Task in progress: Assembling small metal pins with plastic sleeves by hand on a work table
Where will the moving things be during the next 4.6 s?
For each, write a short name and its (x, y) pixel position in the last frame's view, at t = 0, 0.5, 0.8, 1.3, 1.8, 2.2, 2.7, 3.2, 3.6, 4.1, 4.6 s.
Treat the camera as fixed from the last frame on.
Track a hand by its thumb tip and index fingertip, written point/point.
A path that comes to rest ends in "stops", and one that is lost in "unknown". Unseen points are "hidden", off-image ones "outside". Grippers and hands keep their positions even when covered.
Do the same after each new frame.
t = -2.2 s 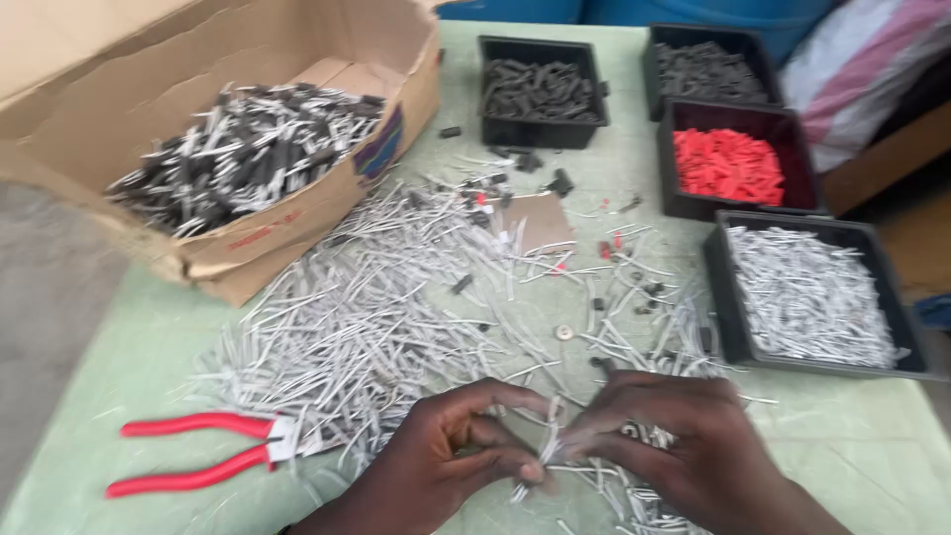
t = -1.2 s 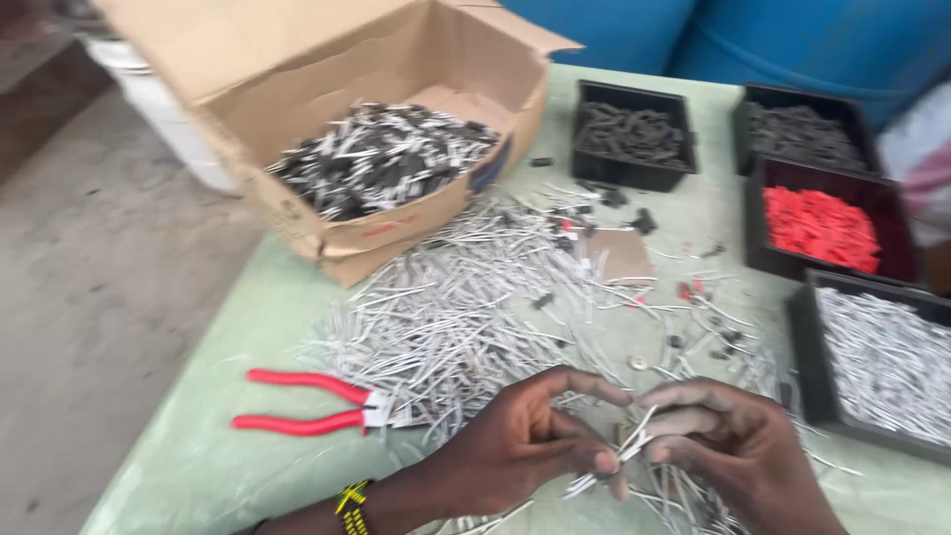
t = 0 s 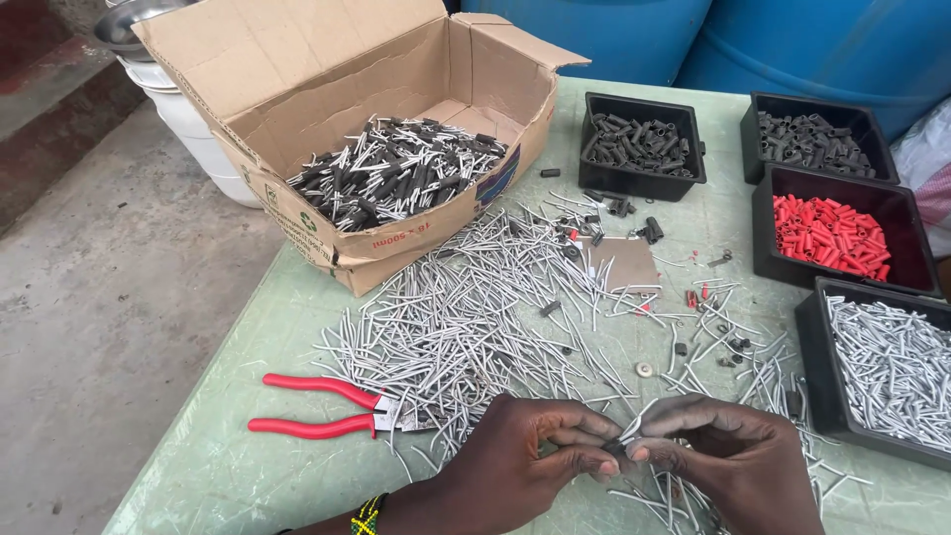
black sleeve with white pins: (617, 447) (572, 351) (435, 113) hidden hidden hidden hidden hidden hidden hidden hidden
black plastic sleeve: hidden hidden hidden hidden hidden hidden (587, 302) (570, 336) (585, 373) (603, 386) (618, 407)
bunch of white metal pins: hidden hidden hidden hidden hidden hidden hidden hidden (628, 396) (639, 405) (651, 419)
left hand: (615, 466)/(615, 440) (567, 361)/(566, 373) (380, 156)/(411, 131) (555, 187)/(591, 187) (666, 224)/(655, 230) (648, 208)/(655, 212) (568, 317)/(582, 300) (560, 340)/(565, 325) (578, 378)/(591, 361) (588, 388)/(602, 371) (597, 410)/(621, 391)
right hand: (637, 456)/(646, 436) (665, 433)/(650, 379) (653, 510)/(635, 486) outside/(615, 528) outside outside (548, 455)/(559, 406) (591, 422)/(574, 406) (661, 424)/(657, 404) (674, 423)/(663, 396) (673, 427)/(661, 414)

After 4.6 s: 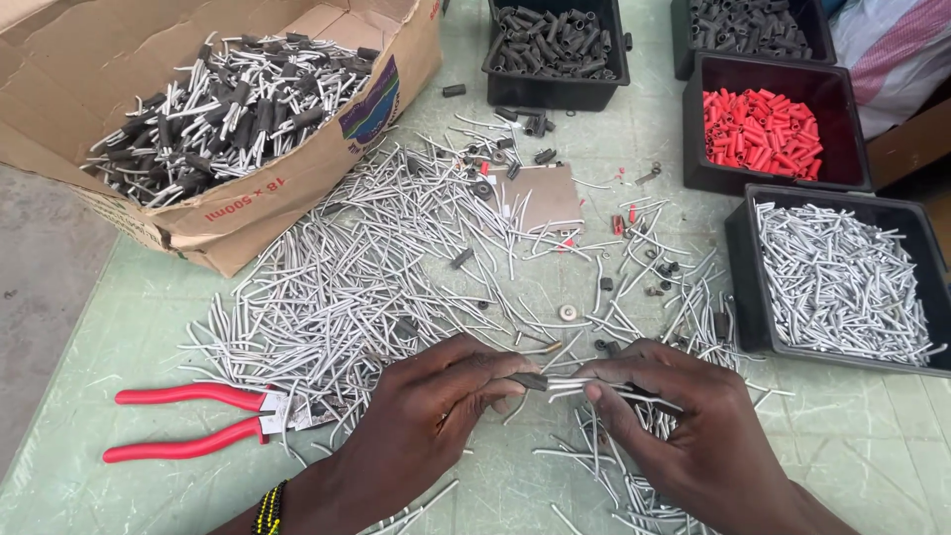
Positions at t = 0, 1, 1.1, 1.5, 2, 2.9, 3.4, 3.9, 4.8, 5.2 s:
black plastic sleeve: (529, 382) (545, 399) (547, 401) (534, 396) (539, 403) (527, 382) (513, 370) (534, 390) (534, 383) (520, 374)
bunch of white metal pins: (569, 386) (572, 403) (574, 406) (576, 405) (582, 415) (587, 397) (572, 393) (571, 393) (572, 378) (555, 366)
left hand: (505, 389)/(531, 363) (519, 418)/(548, 378) (524, 423)/(546, 374) (501, 396)/(528, 380) (522, 404)/(534, 410) (515, 389)/(530, 386) (508, 384)/(525, 371) (519, 407)/(534, 387) (515, 395)/(535, 382) (504, 382)/(521, 378)
right hand: (592, 394)/(580, 378) (575, 427)/(561, 378) (572, 433)/(558, 379) (579, 428)/(570, 385) (580, 436)/(590, 418) (643, 424)/(649, 411) (639, 413)/(622, 407) (608, 419)/(575, 360) (569, 417)/(569, 330) (560, 400)/(562, 389)

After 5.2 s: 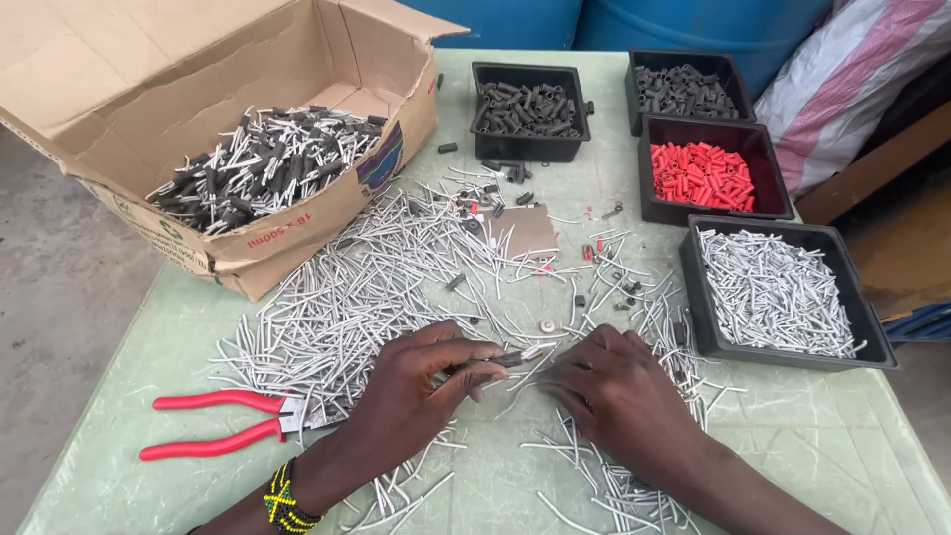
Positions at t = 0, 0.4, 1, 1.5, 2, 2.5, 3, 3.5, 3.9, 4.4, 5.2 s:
black plastic sleeve: (507, 360) (497, 347) (505, 353) (506, 363) (500, 375) (502, 393) (387, 229) hidden hidden hidden hidden
bunch of white metal pins: (535, 352) (532, 340) (539, 344) (543, 354) (531, 378) (531, 390) (422, 226) hidden hidden hidden hidden
left hand: (493, 367)/(508, 365) (491, 356)/(501, 355) (498, 363)/(506, 364) (500, 373)/(512, 368) (492, 379)/(505, 375) (496, 389)/(510, 415) (378, 256)/(404, 240) (331, 143)/(371, 104) (407, 190)/(425, 195) (412, 214)/(422, 214) (421, 256)/(423, 243)
right hand: (544, 391)/(546, 384) (593, 347)/(601, 341) (621, 337)/(630, 341) (578, 361)/(587, 353) (567, 400)/(553, 396) (563, 404)/(552, 397) (583, 419)/(566, 390) (540, 448)/(518, 408) (509, 478)/(485, 411) (511, 476)/(477, 432) (439, 369)/(433, 315)

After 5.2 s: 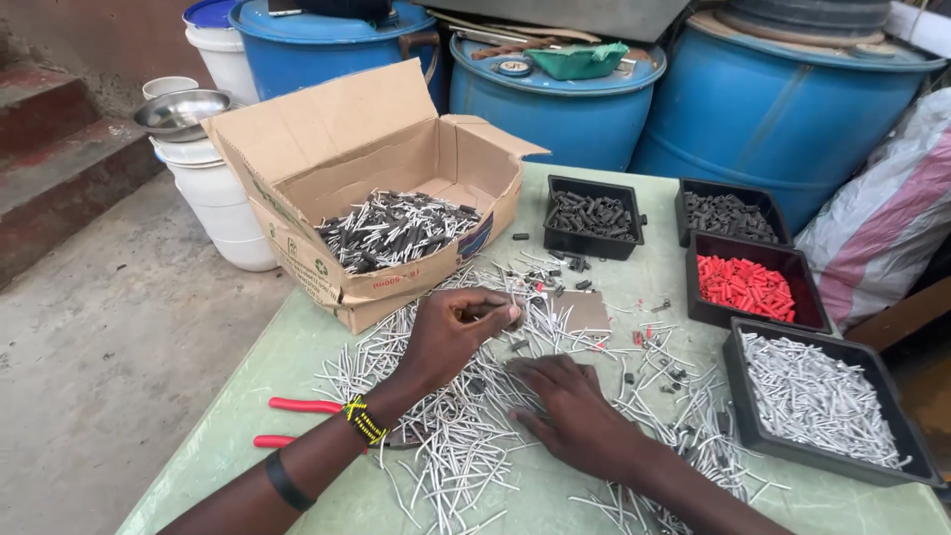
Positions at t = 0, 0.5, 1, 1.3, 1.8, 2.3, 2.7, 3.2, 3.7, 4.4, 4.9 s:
black plastic sleeve: (487, 309) (521, 353) (552, 385) (545, 381) (531, 363) (557, 401) (555, 394) (563, 405) (561, 398) (540, 382) (554, 383)
bunch of white metal pins: hidden (553, 380) (606, 401) (590, 409) (582, 408) (582, 413) (587, 405) (589, 411) (593, 411) (585, 392) (595, 381)
single white metal pin: (513, 300) (516, 333) (527, 366) (517, 363) (507, 345) (529, 374) (514, 384) (522, 393) (518, 393) (517, 394) (511, 385)
left hand: (518, 314)/(518, 306) (519, 345)/(530, 341) (542, 378)/(549, 383) (531, 375)/(534, 383) (518, 357)/(521, 366) (549, 392)/(542, 380) (543, 392)/(527, 391) (553, 403)/(535, 403) (549, 402)/(541, 397) (546, 394)/(545, 384) (542, 387)/(544, 378)
right hand: (511, 415)/(510, 370) (566, 393)/(565, 378) (626, 420)/(624, 410) (613, 430)/(613, 426) (613, 433)/(611, 432) (598, 429)/(594, 445) (607, 426)/(601, 409) (607, 430)/(608, 426) (612, 429)/(615, 419) (623, 410)/(619, 408) (638, 390)/(634, 383)

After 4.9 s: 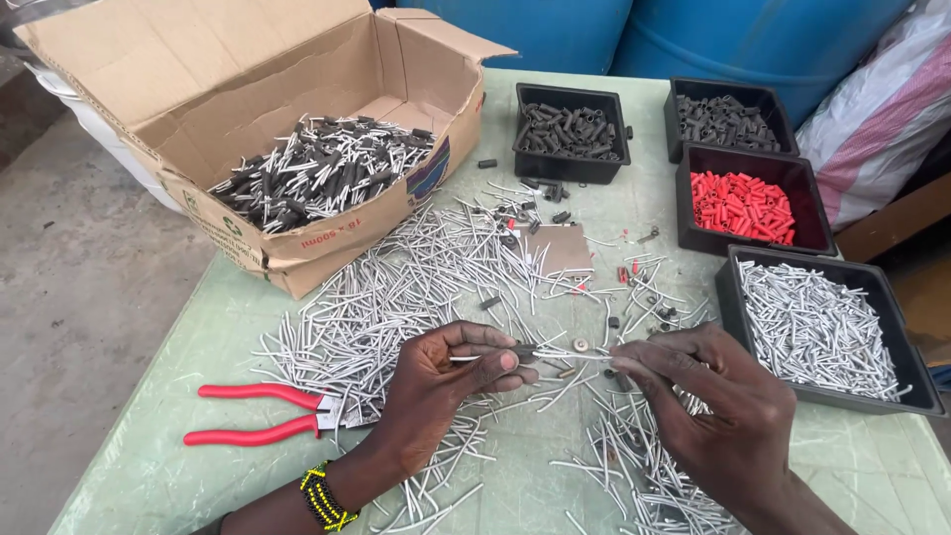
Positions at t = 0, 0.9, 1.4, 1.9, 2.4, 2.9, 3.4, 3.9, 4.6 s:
black plastic sleeve: (523, 352) (534, 362) (542, 377) (534, 368) (538, 363) (536, 358) (531, 365) (356, 97) hidden
bunch of white metal pins: (571, 354) (572, 364) (573, 377) (570, 371) (577, 370) (570, 363) (557, 376) (385, 113) hidden
single white metal pin: (473, 358) (481, 362) (494, 369) (492, 360) hidden hidden hidden hidden hidden
left hand: (509, 359)/(511, 345) (517, 368)/(516, 354) (532, 386)/(528, 356) (527, 380)/(519, 358) (522, 368)/(538, 345) (515, 355)/(530, 329) (514, 361)/(531, 334) (337, 80)/(351, 65) (505, 430)/(548, 440)
right hand: (623, 362)/(619, 355) (608, 377)/(599, 374) (593, 378)/(579, 401) (601, 392)/(593, 401) (608, 387)/(589, 431) (600, 372)/(581, 404) (572, 396)/(551, 428) (592, 410)/(568, 449) (571, 415)/(549, 409)

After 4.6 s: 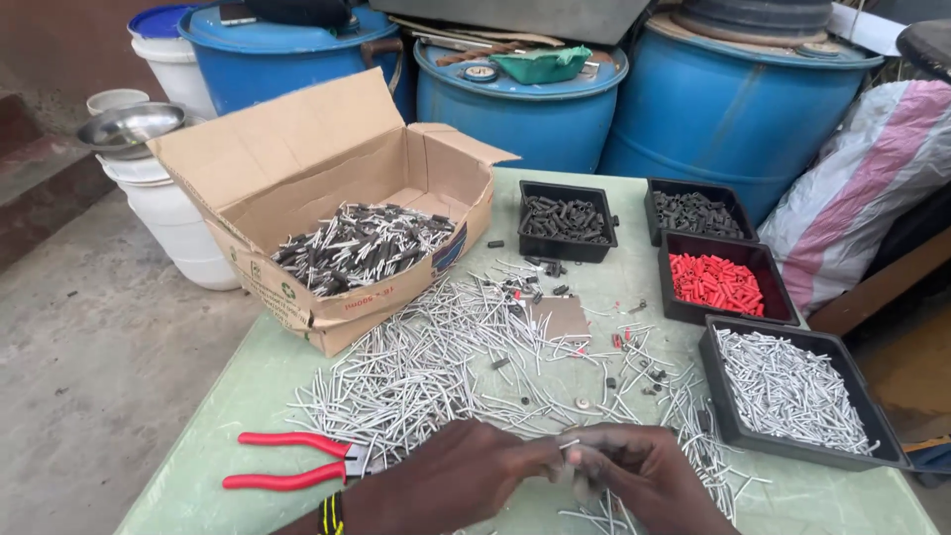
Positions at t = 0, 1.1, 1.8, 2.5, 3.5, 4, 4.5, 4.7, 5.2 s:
bunch of white metal pins: (569, 444) (579, 415) (583, 416) (612, 393) (613, 397) (596, 397) (598, 402) (587, 405) (568, 426)
black plastic sleeve: hidden hidden hidden hidden hidden hidden (557, 299) (551, 400) (537, 418)
left hand: (516, 469)/(554, 477) (523, 421)/(523, 409) (556, 448)/(549, 455) (505, 419)/(505, 401) (602, 439)/(572, 405) (504, 249)/(507, 250) (553, 315)/(569, 318) (551, 408)/(558, 394) (538, 425)/(542, 409)
right hand: (574, 457)/(554, 455) (595, 418)/(569, 418) (579, 438)/(554, 414) (613, 413)/(589, 404) (615, 413)/(585, 404) (609, 415)/(571, 418) (607, 412)/(597, 423) (601, 414)/(592, 421) (580, 436)/(570, 434)

